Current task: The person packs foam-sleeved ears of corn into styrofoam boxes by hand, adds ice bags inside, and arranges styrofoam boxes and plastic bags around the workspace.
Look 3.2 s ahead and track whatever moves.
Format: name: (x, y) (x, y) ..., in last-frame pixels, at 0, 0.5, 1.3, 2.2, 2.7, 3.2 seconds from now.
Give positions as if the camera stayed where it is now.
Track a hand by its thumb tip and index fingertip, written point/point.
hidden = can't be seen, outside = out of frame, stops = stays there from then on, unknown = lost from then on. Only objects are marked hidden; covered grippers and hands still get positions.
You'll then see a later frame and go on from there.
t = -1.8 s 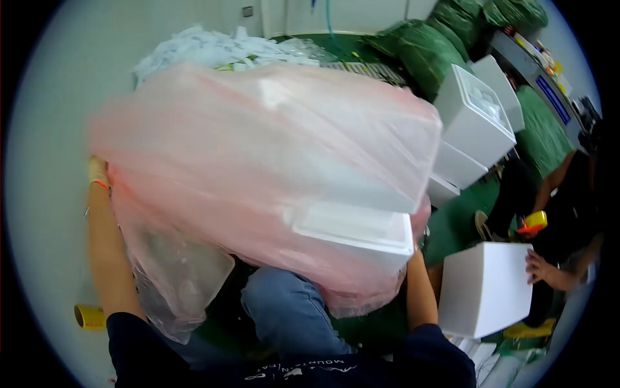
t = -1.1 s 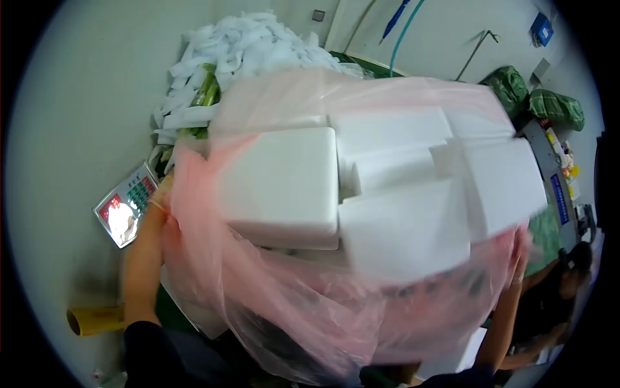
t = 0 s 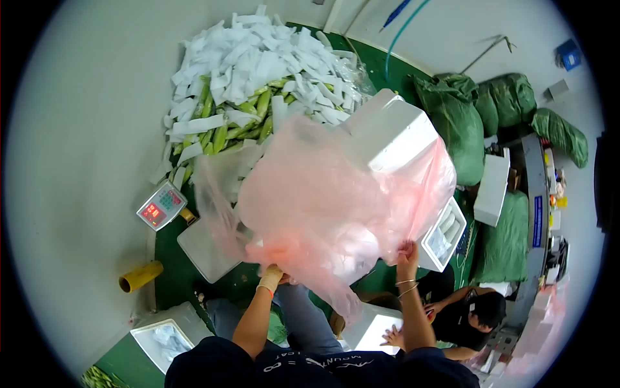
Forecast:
large pink plastic bag: (325, 209) (373, 195) (350, 198) (358, 208) (360, 174) (320, 163)
left hand: (280, 274)/(274, 261) (307, 222)/(302, 201) (313, 302)/(314, 296) (250, 175)/(241, 157) (278, 178)/(277, 167) (227, 117)/(228, 112)
right hand: (406, 245)/(406, 239) (338, 209)/(332, 205) (345, 192)/(343, 185) (396, 251)/(410, 236) (362, 191)/(367, 187) (330, 212)/(340, 218)

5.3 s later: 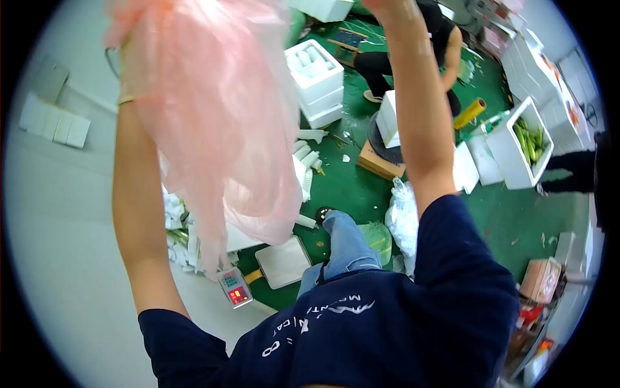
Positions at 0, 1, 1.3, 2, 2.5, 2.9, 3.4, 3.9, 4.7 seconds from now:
large pink plastic bag: (223, 116) (431, 218) (453, 159) (381, 177) (445, 160) (425, 194) (573, 299) (573, 299) hidden
left hand: (197, 56)/(196, 45) (327, 190)/(330, 185) (334, 153)/(335, 149) (323, 167)/(324, 167) (330, 161)/(330, 164) (337, 233)/(334, 235) (353, 235)/(347, 238) (344, 244)/(337, 249) (305, 301)/(308, 302)
right hand: outside (364, 90)/(360, 92) (353, 201)/(353, 203) (347, 190)/(346, 177) (363, 202)/(346, 200) (349, 228)/(348, 223) (528, 259)/(527, 259) (463, 276)/(461, 275) (373, 221)/(374, 223)

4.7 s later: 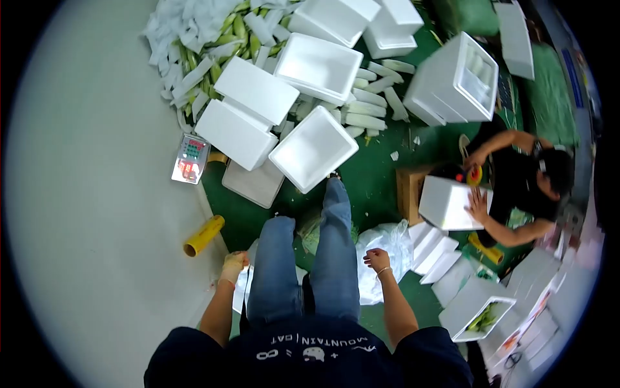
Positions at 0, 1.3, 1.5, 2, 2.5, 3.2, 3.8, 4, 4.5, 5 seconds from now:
white styrofoam box: (313, 148) (318, 117) (291, 157) (255, 172) (248, 177) (252, 180) stops
white styrofoam box: (235, 134) (264, 71) (257, 79) stops
left hand: (244, 250)/(246, 252) (269, 90)/(268, 86) (242, 151)/(241, 143) (250, 200)/(247, 203) (240, 199)/(235, 204) (285, 214)/(276, 205) (317, 206)/(314, 196) (321, 203)/(320, 194) (320, 201)/(317, 193) (307, 181)/(300, 176)
right hand: (367, 251)/(365, 252) (343, 119)/(347, 121) (309, 149)/(315, 150) (271, 196)/(269, 190) (284, 177)/(282, 173) (306, 208)/(306, 201) (357, 216)/(366, 214) (366, 227)/(372, 230) (355, 246)/(361, 249) (374, 176)/(377, 177)

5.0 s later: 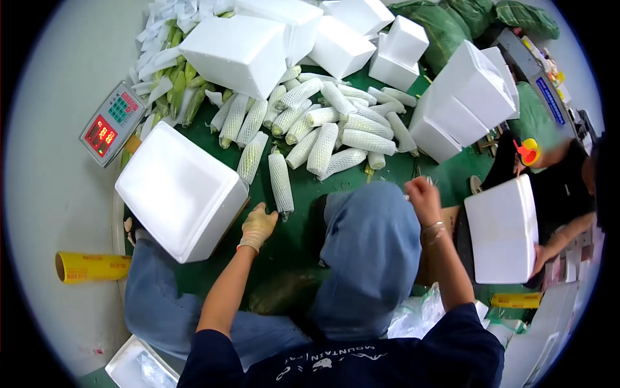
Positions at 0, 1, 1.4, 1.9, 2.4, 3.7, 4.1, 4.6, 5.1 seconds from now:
foam-sleeved ear of corn: (281, 181) (340, 163) (164, 188) (181, 189) hidden hidden hidden hidden hidden
foam-sleeved ear of corn: (343, 161) (359, 175) (180, 147) (201, 157) hidden hidden hidden hidden hidden
foam-sleeved ear of corn: (323, 148) (323, 148) (323, 148) (323, 148) (345, 179) (175, 170) (180, 165) stops
foam-sleeved ear of corn: (303, 147) (303, 147) (303, 147) (303, 147) (313, 142) (151, 190) (152, 201) stops
foam-sleeved ear of corn: hidden hidden hidden hidden hidden hidden hidden (336, 95) (201, 167)
left hand: (276, 215)/(264, 209) (343, 170)/(343, 157) (157, 190)/(161, 180) (166, 160)/(151, 147) (313, 150)/(306, 139) (141, 176)/(146, 174) (143, 166)/(127, 156) (127, 187)/(116, 174) (140, 268)/(130, 257)
right hand: (407, 184)/(410, 190) (352, 180)/(352, 171) (176, 155)/(172, 145) (235, 149)/(224, 129) (355, 188)/(358, 174) (147, 154)/(160, 152) (250, 119)/(242, 98) (338, 104)/(348, 97) (243, 175)/(212, 148)

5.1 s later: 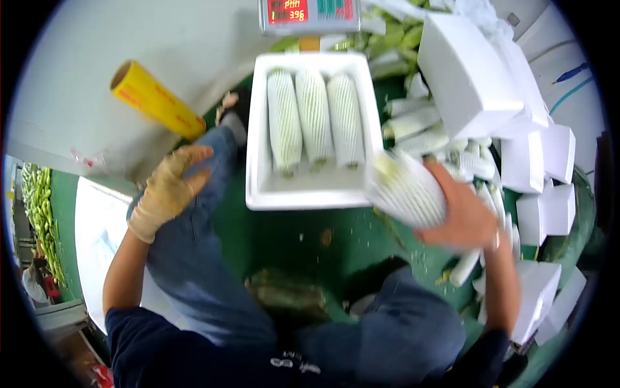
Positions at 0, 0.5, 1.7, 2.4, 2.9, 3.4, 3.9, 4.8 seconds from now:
white styrofoam box: (312, 131) (312, 131) (312, 131) (312, 131) (312, 131) (321, 160) (515, 303) (554, 307)
foam-sleeved ear of corn: (407, 189) (294, 175) (290, 188) hidden hidden hidden hidden hidden
small clear ice bag: hidden hidden (126, 315) (304, 167) (305, 163) (310, 187) (310, 187) hidden
left hand: (207, 175)/(207, 153) (184, 183)/(183, 163) (127, 321)/(120, 303) (266, 183)/(301, 179) (274, 181)/(284, 172) (265, 213)/(268, 220) (492, 333)/(508, 319) (486, 186)/(498, 170)
right hand: (421, 233)/(420, 167) (307, 177)/(308, 157) (368, 263)/(375, 249) (334, 178)/(339, 167) (319, 184)/(333, 156) (364, 198)/(373, 194) (509, 353)/(511, 344) (532, 345)/(533, 344)

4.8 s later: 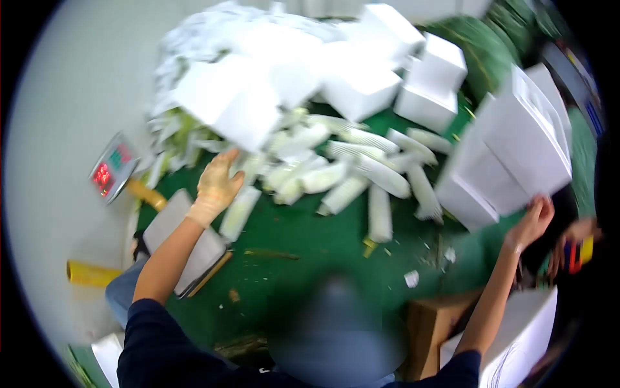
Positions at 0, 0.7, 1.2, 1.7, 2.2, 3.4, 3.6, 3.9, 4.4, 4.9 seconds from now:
white styrofoam box: (228, 102) hidden hidden (285, 234) (274, 241) (262, 237) (263, 238) (265, 239) (226, 224) (214, 216)
white styrofoam box: (281, 58) hidden hidden (337, 219) (334, 221) (330, 219) (330, 220) (330, 219) (319, 215) (313, 209)
left hand: (244, 172)/(240, 151) (235, 118)/(232, 104) unknown
right hand: (537, 197)/(537, 195) outside unknown

